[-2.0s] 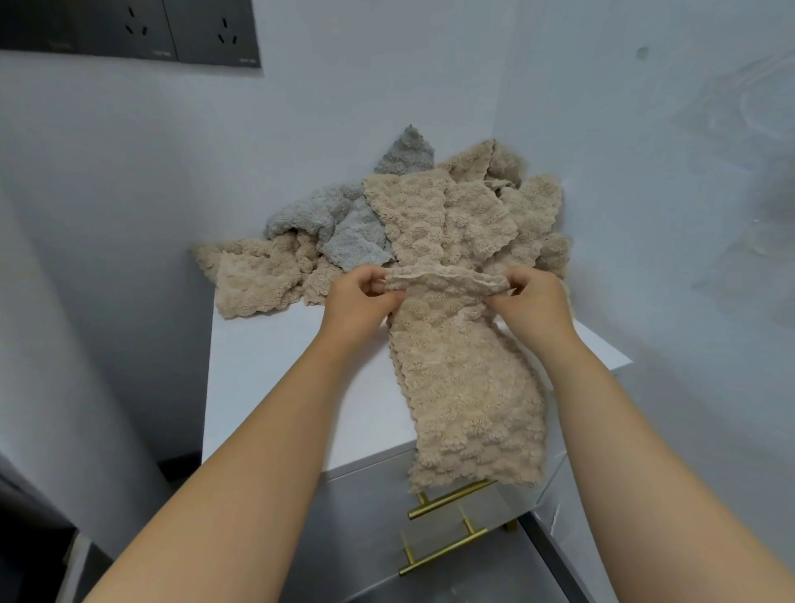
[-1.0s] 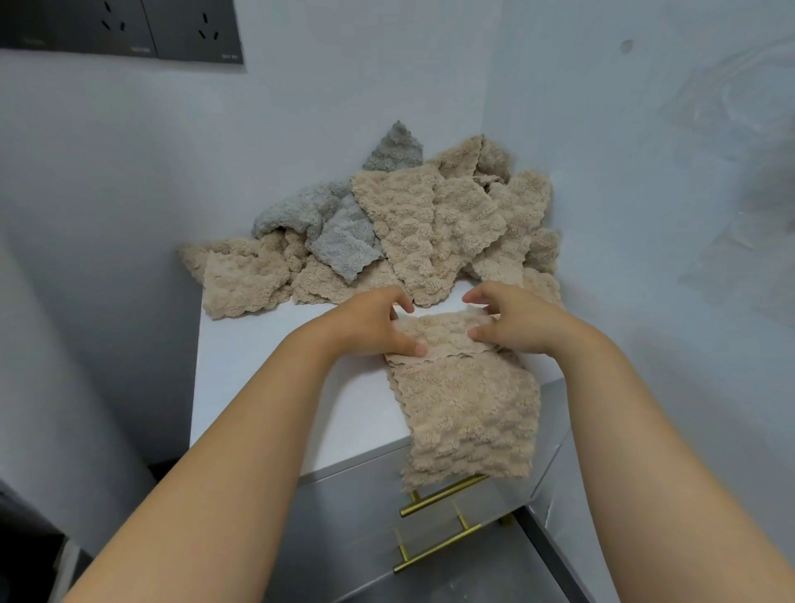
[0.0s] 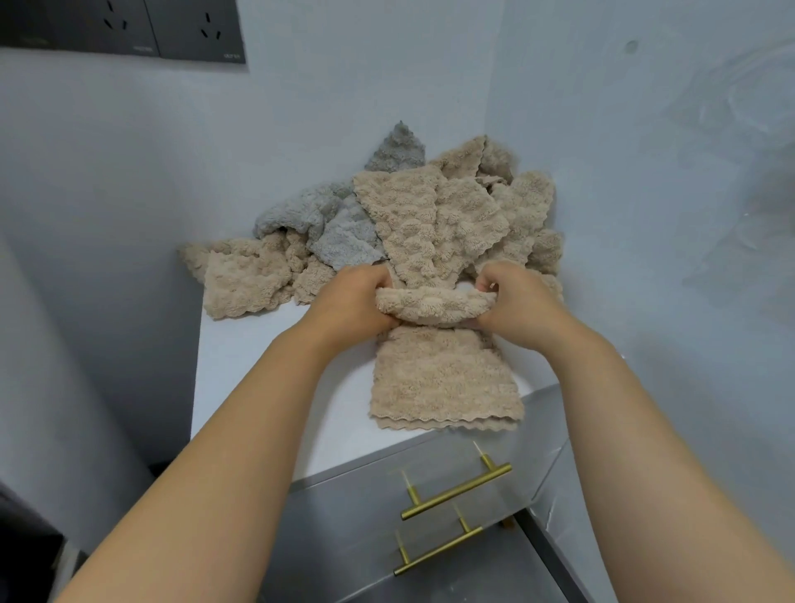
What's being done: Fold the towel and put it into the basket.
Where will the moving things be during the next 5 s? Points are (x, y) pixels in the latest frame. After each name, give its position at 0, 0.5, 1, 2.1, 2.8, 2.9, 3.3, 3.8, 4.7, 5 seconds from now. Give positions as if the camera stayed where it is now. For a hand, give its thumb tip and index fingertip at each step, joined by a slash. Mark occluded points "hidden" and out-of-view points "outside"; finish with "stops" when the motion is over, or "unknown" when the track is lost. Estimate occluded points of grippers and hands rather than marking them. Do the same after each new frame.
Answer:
beige textured towel: (442, 356) (444, 369) (446, 369) (449, 367) (437, 327) (438, 331) (443, 349) (444, 346) (597, 366) (720, 460)
left hand: (393, 321)/(386, 301) (402, 316)/(381, 335) (415, 328)/(404, 310) (430, 333)/(406, 333) (394, 323)/(403, 300) (391, 333)/(403, 315) (427, 337)/(407, 335) (433, 353)/(418, 332) (562, 327)/(556, 332) (677, 436)/(679, 433)
right hand: (469, 318)/(480, 296) (465, 329)/(480, 342) (464, 317)/(487, 315) (461, 303)/(460, 281) (467, 324)/(464, 296) (462, 340)/(463, 306) (461, 340)/(461, 328) (449, 352)/(471, 322) (643, 309)/(652, 333) (780, 401)/outside

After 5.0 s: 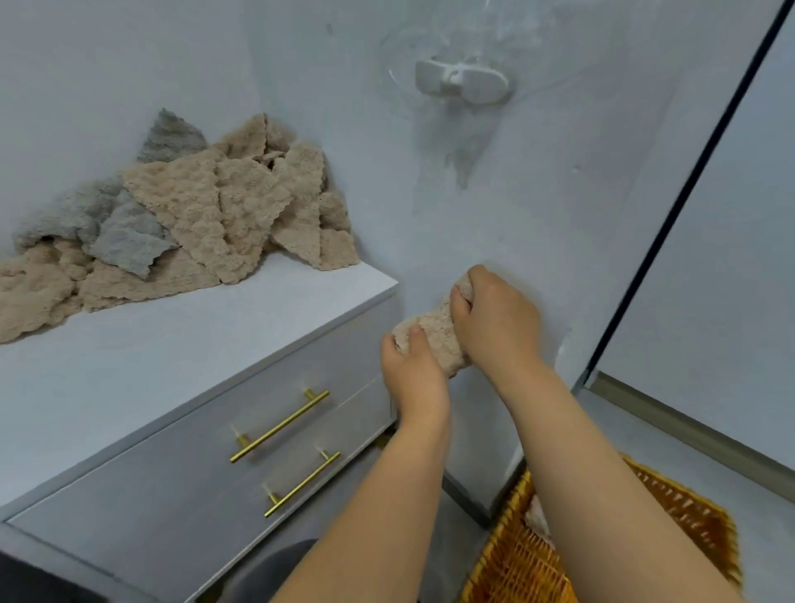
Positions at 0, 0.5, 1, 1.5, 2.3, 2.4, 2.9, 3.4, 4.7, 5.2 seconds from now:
beige textured towel: (437, 333) (566, 437) (595, 491) (580, 504) (527, 569) (530, 570) (528, 561) (526, 555) hidden hidden
left hand: (410, 326)/(416, 324) (536, 423)/(542, 422) (582, 490)/(559, 473) (559, 505)/(543, 494) (506, 522)/(505, 521) (508, 522)/(508, 523) (513, 522)/(505, 512) (514, 524)/(505, 517) (278, 309)/(297, 299) (167, 313)/(142, 268)
right hand: (460, 283)/(470, 294) (593, 390)/(609, 407) (615, 444)/(614, 460) (592, 494)/(588, 496) (539, 543)/(544, 550) (553, 542)/(564, 549) (522, 583)/(529, 546) (516, 563)/(526, 534) (370, 301)/(367, 276) (273, 286)/(294, 262)

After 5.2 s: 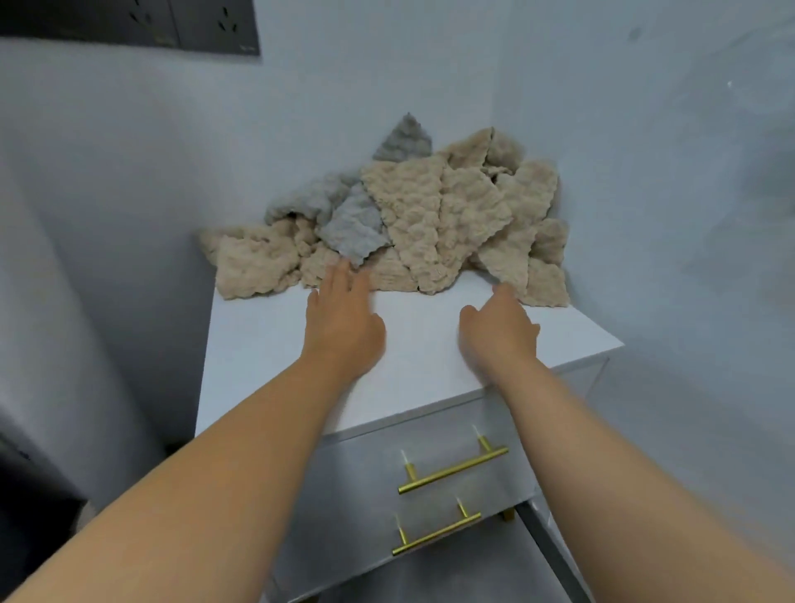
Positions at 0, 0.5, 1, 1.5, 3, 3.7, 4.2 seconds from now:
gray textured towel: (335, 214) (338, 212) (327, 203) (439, 234) (444, 377) (443, 390) (449, 384)
left hand: (369, 308)/(359, 259) (347, 254)/(353, 246) (343, 222)/(349, 240) (431, 162)/(480, 163) (398, 253)/(411, 201) (438, 343)/(456, 320) (460, 334)/(451, 303)
right hand: (473, 308)/(495, 286) (412, 280)/(442, 228) (417, 295)/(433, 256) (535, 189)/(526, 167) (544, 304)/(577, 245) (523, 309)/(511, 313) (605, 364)/(607, 336)

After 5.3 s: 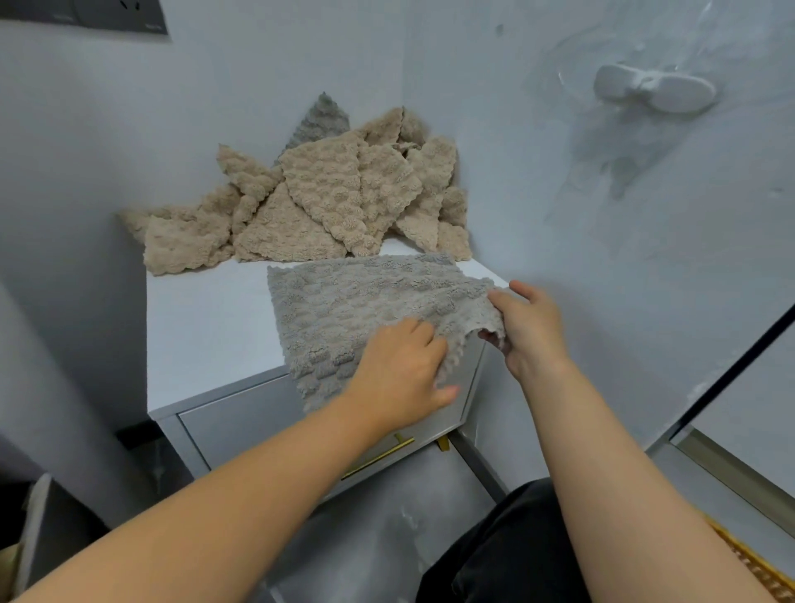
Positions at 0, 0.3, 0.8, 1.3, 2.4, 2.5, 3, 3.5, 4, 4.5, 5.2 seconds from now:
gray textured towel: (379, 317) (377, 307) (370, 308) (390, 309) (384, 306) (384, 306) (394, 310) (378, 338) (388, 334) (383, 328) (371, 322)
left hand: (454, 386)/(424, 371) (430, 313)/(427, 317) (438, 328)/(426, 301) (350, 311)/(324, 308) (303, 258)/(309, 231) (340, 253)/(345, 232) (367, 291)/(360, 270) (352, 298)/(325, 316) (359, 269)/(331, 237) (325, 260)/(313, 269) (315, 235)/(308, 253)
right hand: (486, 289)/(506, 279) (511, 300)/(503, 281) (485, 301)/(468, 292) (499, 275)/(504, 297) (474, 261)/(490, 260) (480, 260)/(497, 267) (451, 302)/(457, 320) (469, 272)/(457, 267) (408, 248)/(396, 239) (384, 251)/(401, 239) (390, 246)/(399, 246)

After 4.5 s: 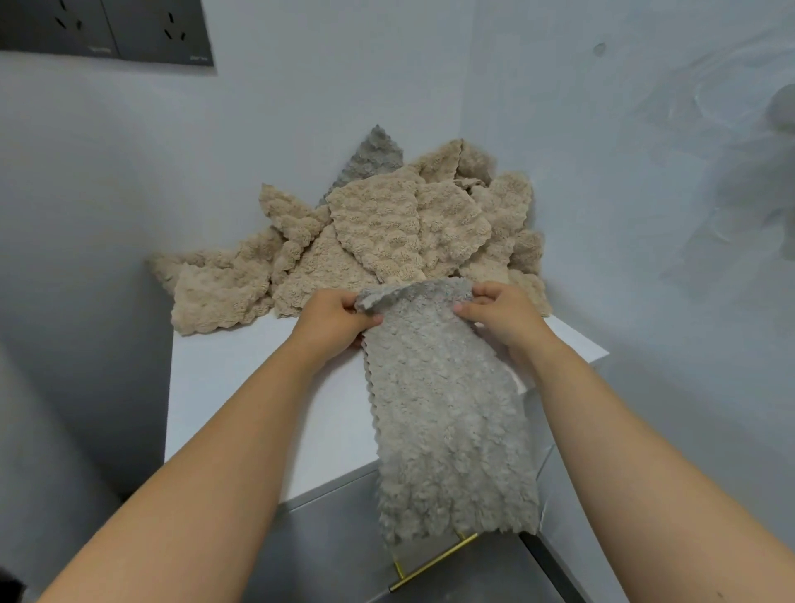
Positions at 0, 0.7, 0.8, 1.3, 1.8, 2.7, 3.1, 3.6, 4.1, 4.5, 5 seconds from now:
gray textured towel: (447, 404) (436, 399) (438, 393) (439, 396) (438, 403) (439, 412) (435, 393) (429, 370) (429, 386) (431, 387) (429, 379)
left hand: (378, 318)/(364, 329) (368, 288)/(361, 312) (372, 289)/(363, 311) (386, 299)/(376, 296) (376, 325)/(384, 321) (400, 364)/(365, 354) (388, 329)/(368, 324) (375, 319)/(374, 307) (402, 328)/(368, 352) (405, 364)/(384, 337) (393, 360)/(376, 323)
right hand: (450, 308)/(466, 291) (457, 303)/(470, 305) (461, 297)/(473, 304) (454, 307)/(462, 281) (472, 324)/(462, 313) (462, 356)/(465, 342) (453, 329)/(469, 324) (459, 327)/(470, 304) (459, 341)/(472, 351) (455, 357)/(460, 317) (459, 365)/(464, 335)

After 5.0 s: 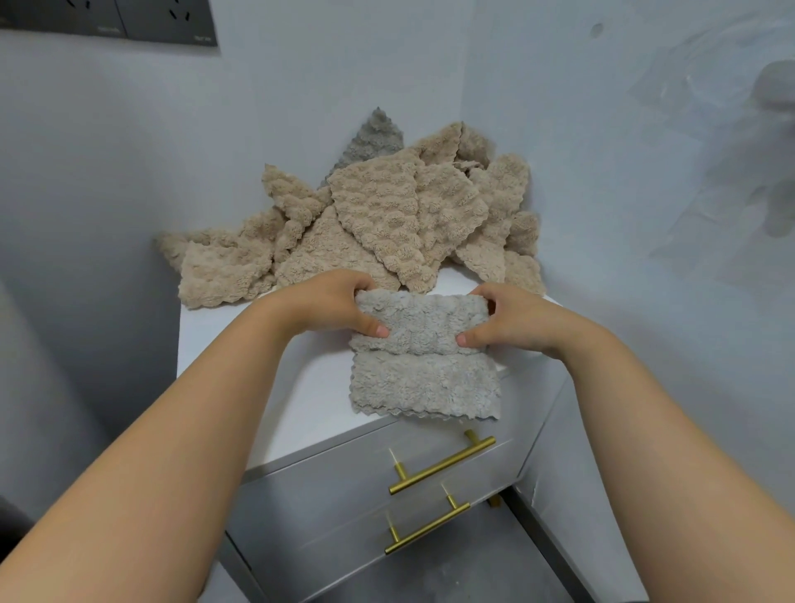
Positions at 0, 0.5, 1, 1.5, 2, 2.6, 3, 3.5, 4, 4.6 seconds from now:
gray textured towel: (424, 353) (429, 312) (429, 329) (431, 347) (452, 305) (576, 340) (744, 450) outside outside outside
left hand: (389, 334)/(374, 300) (385, 301)/(383, 276) (404, 275)/(377, 306) (434, 344)/(420, 321) (439, 302)/(425, 278) (559, 349)/(572, 318) (728, 458)/(713, 434) outside outside outside
right hand: (453, 339)/(458, 311) (451, 311)/(457, 260) (465, 278)/(461, 305) (453, 349)/(455, 325) (474, 293)/(467, 280) (609, 292)/(629, 297) (784, 390)/outside outside outside outside

